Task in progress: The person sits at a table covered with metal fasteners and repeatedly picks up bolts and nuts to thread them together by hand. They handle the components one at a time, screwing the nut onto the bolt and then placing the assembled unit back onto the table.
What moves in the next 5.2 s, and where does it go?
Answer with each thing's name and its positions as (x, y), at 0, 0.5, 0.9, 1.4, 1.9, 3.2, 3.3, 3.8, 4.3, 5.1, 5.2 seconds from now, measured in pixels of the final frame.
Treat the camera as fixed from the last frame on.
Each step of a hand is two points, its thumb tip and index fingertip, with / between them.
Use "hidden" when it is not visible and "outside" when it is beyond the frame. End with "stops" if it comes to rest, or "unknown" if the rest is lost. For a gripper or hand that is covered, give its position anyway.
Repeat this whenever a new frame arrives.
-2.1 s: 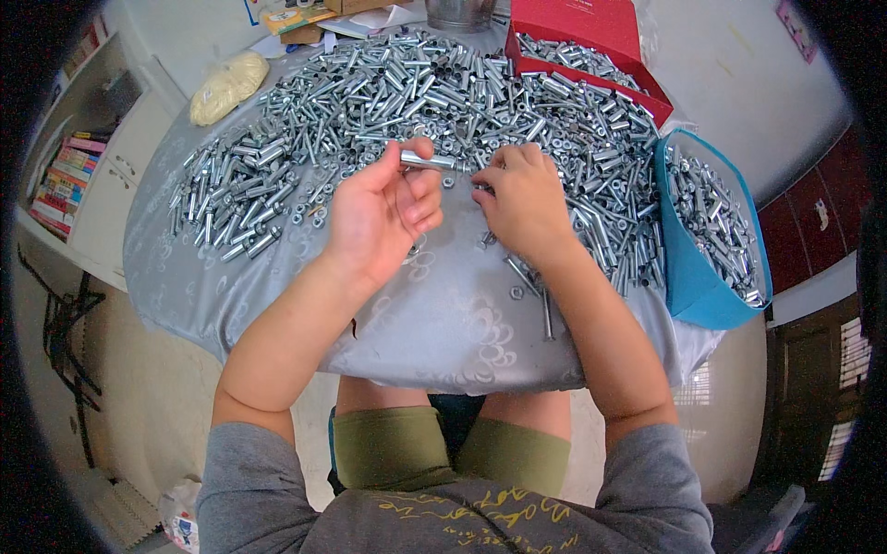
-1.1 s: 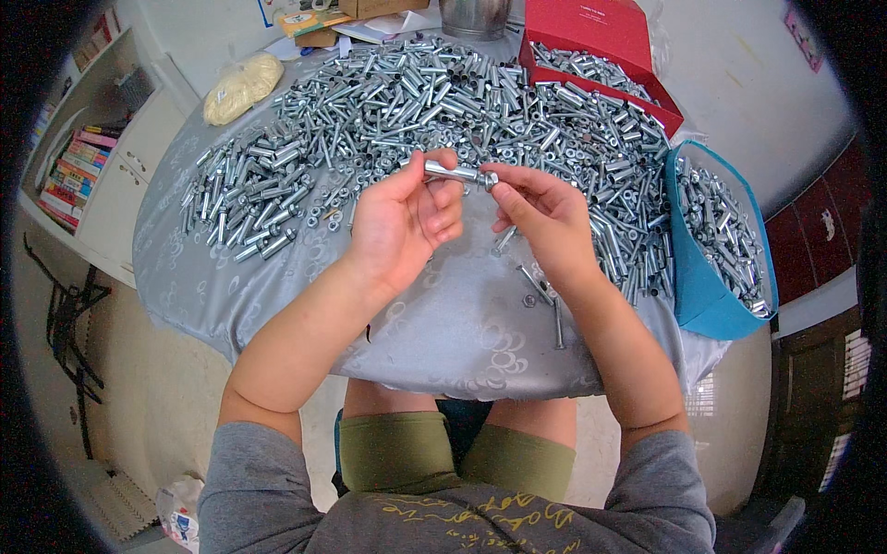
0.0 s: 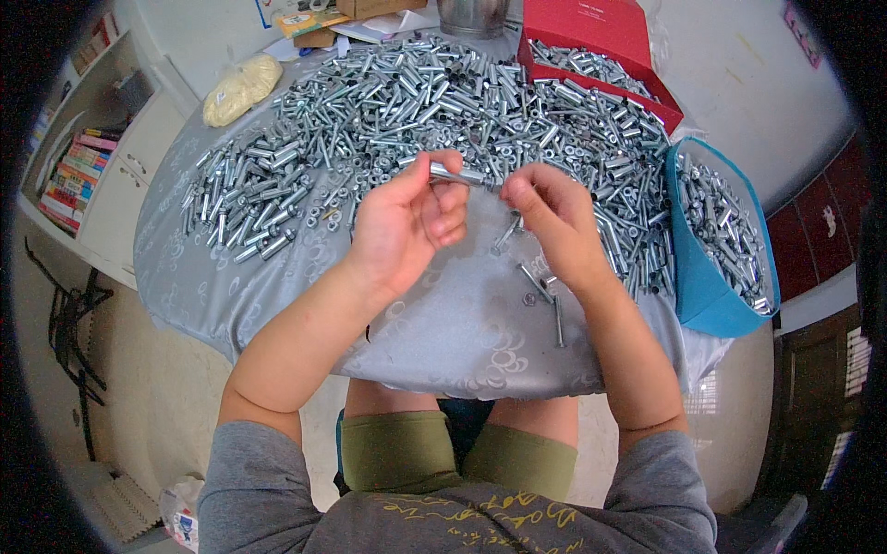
steel sleeve anchor bolt: (463, 176) (471, 184) (468, 181) (456, 171) (456, 170) (451, 164) (456, 171) (437, 160) (449, 166) (434, 155) (433, 155)
steel hex nut: (502, 187) (509, 197) (506, 187) hidden hidden hidden hidden (472, 202) (503, 180) hidden hidden
left hand: (422, 150)/(450, 169) (433, 156)/(460, 179) (431, 154)/(454, 179) (420, 145)/(440, 168) (412, 143)/(445, 164) (409, 140)/(439, 158) (412, 144)/(447, 162) (400, 136)/(422, 155) (401, 138)/(426, 160) (390, 135)/(423, 144) (392, 135)/(420, 145)
right hand: (500, 194)/(504, 197) (512, 191)/(518, 195) (508, 196)/(516, 188) (520, 181)/(522, 175) (522, 180)/(525, 179) (447, 254)/(445, 232) (442, 261)/(447, 238) (479, 214)/(480, 198) (507, 196)/(508, 170) (512, 220)/(515, 205) (500, 242)/(502, 223)

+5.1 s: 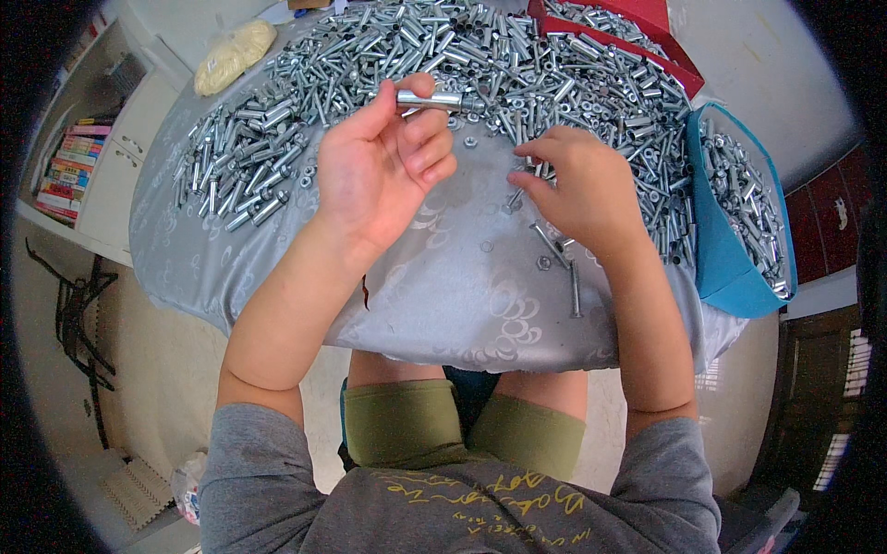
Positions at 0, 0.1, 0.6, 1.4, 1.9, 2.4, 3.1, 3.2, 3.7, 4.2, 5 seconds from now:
steel sleeve anchor bolt: (438, 101) (436, 101) (439, 102) (440, 102) (441, 102) (458, 115) (473, 123) (477, 122) (481, 140) hidden hidden
small lock washer: (486, 247) (486, 247) (484, 247) (479, 215) (492, 167) (512, 124) (506, 129) (510, 124) hidden hidden hidden
left hand: (387, 81)/(425, 89) (389, 80)/(421, 89) (392, 81)/(424, 91) (395, 82)/(428, 89) (391, 80)/(429, 88) (409, 88)/(445, 102) (419, 99)/(465, 110) (432, 104)/(474, 111) (464, 134)/(479, 138) (462, 130)/(474, 132) (457, 134)/(474, 128)
right hand: (525, 177)/(529, 161) (512, 199)/(514, 180) (501, 244)/(499, 235) (491, 224)/(493, 213) (503, 173)/(505, 161) (518, 138)/(515, 120) (518, 136)/(504, 122) (520, 131)/(508, 121) (518, 128)/(510, 127) (550, 107)/(547, 110) (537, 189)/(535, 168)

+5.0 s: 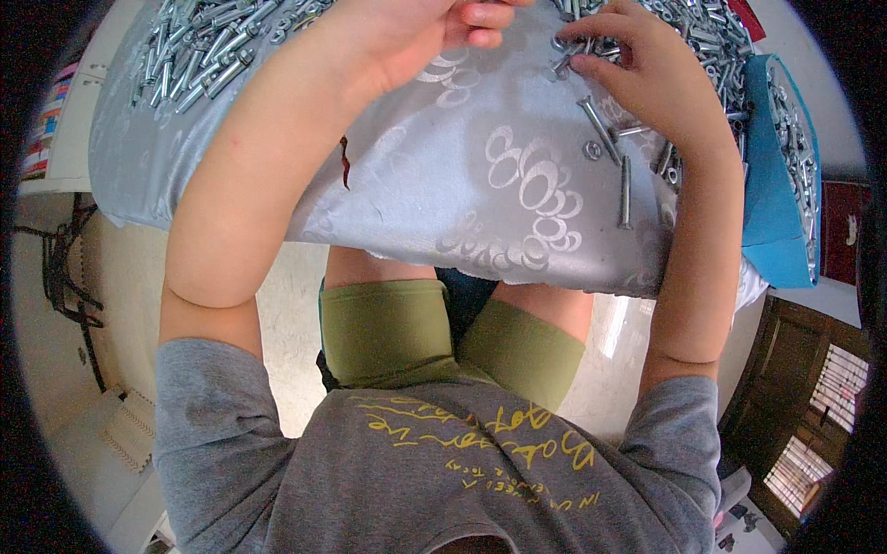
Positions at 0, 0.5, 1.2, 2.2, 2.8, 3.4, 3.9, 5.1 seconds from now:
steel sleeve anchor bolt: hidden outside outside outside outside outside (549, 2) outside
steel hex nut: (560, 43) (561, 49) (543, 47) outside outside outside (586, 12) outside
right hand: (593, 63)/(591, 41) (570, 43)/(580, 30) (553, 47)/(555, 36) outside outside (600, 17)/outside (586, 0)/(586, 37) outside/(595, 5)

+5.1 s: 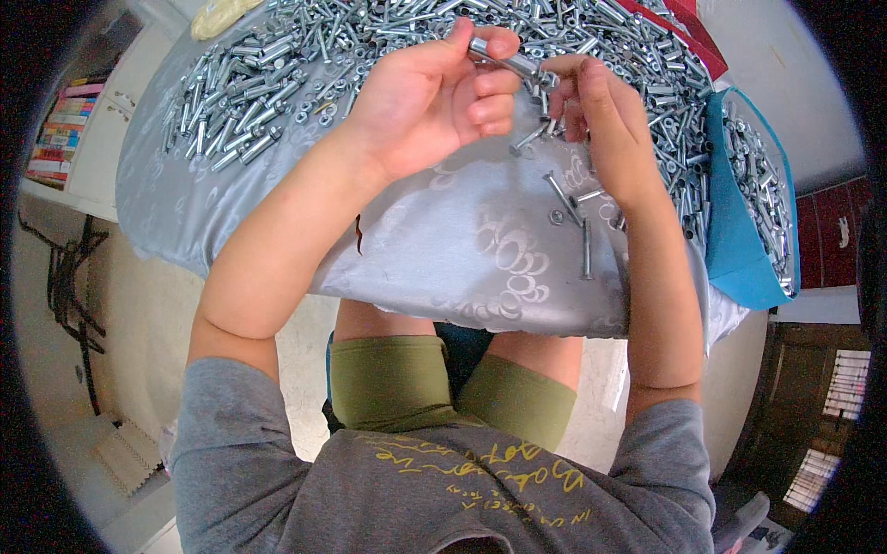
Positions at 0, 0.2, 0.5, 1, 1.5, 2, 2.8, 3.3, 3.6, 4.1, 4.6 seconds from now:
steel sleeve anchor bolt: (510, 60) (505, 56) (513, 63) (521, 74) (493, 50) (494, 50) (503, 56) (502, 52) (512, 66) (509, 62) (521, 76)
steel hex nut: hidden hidden hidden hidden (553, 152) (553, 153) (558, 65) (545, 67) (551, 86) (550, 81) (557, 100)
left hand: (474, 16)/(493, 53) (467, 13)/(486, 50) (474, 15)/(485, 58) (482, 25)/(492, 70) (459, 8)/(474, 44) (458, 6)/(469, 43) (465, 12)/(482, 51) (456, 7)/(476, 44) (472, 18)/(488, 58) (469, 14)/(480, 55) (484, 20)/(493, 71)
right hand: (564, 68)/(548, 92) (547, 97)/(557, 75) (538, 104)/(548, 77) (567, 67)/(551, 146) (580, 76)/(588, 85) (570, 172)/(561, 152) (559, 82)/(552, 52) (548, 72)/(535, 68) (548, 71)/(525, 122) (547, 101)/(564, 75) (571, 63)/(530, 132)

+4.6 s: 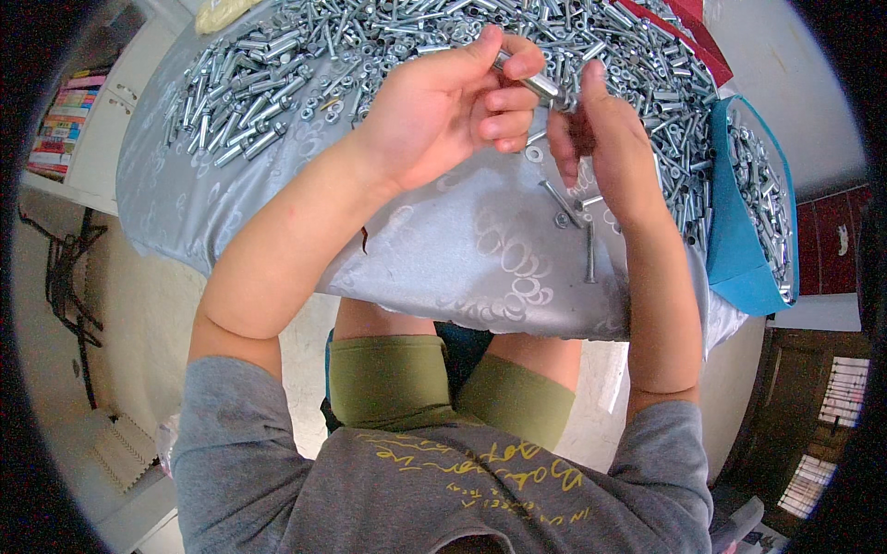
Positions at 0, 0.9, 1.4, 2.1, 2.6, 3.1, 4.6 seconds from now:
steel sleeve anchor bolt: (532, 79) (509, 53) (508, 48) (521, 65) (535, 81) (536, 84) (581, 38)
steel hex nut: (567, 104) (558, 82) (553, 69) (561, 82) (569, 102) (570, 106) (610, 62)
left hand: (497, 21)/(505, 73) (473, 6)/(485, 45) (464, 0)/(481, 37) (481, 15)/(496, 55) (494, 29)/(508, 73) (497, 27)/(510, 71) (470, 10)/(547, 58)
right hand: (581, 67)/(538, 135) (518, 170)/(511, 148) (559, 84)/(549, 59) (579, 73)/(569, 82) (565, 95)/(580, 97) (571, 88)/(581, 103) (588, 68)/(598, 48)

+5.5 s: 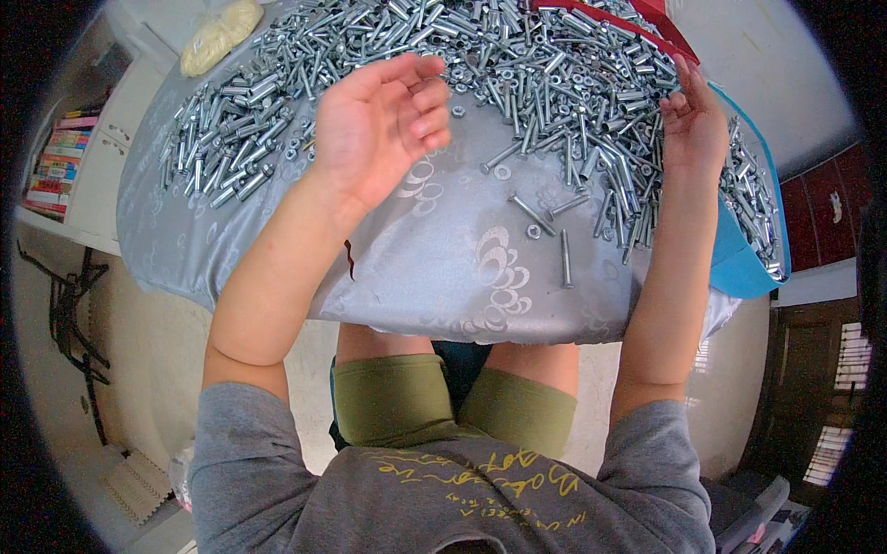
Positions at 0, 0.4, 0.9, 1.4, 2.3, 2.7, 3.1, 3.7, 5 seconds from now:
plain steel bolt: hidden hidden hidden hidden hidden (596, 99) (486, 106) (403, 100) (462, 91)
left hand: (402, 58)/(441, 71) (394, 58)/(427, 67) (392, 60)/(425, 67) (397, 57)/(428, 66) (393, 57)/(426, 68) (398, 56)/(431, 68) (460, 87)/(483, 114) (387, 50)/(415, 82) (471, 96)/(488, 86)
right hand: (697, 75)/(687, 63) (597, 88)/(607, 78) (578, 108)/(587, 94) (578, 122)/(590, 111) (587, 123)/(597, 124) (595, 102)/(599, 99) (502, 117)/(507, 106) (609, 212)/(615, 176) (523, 90)/(527, 92)

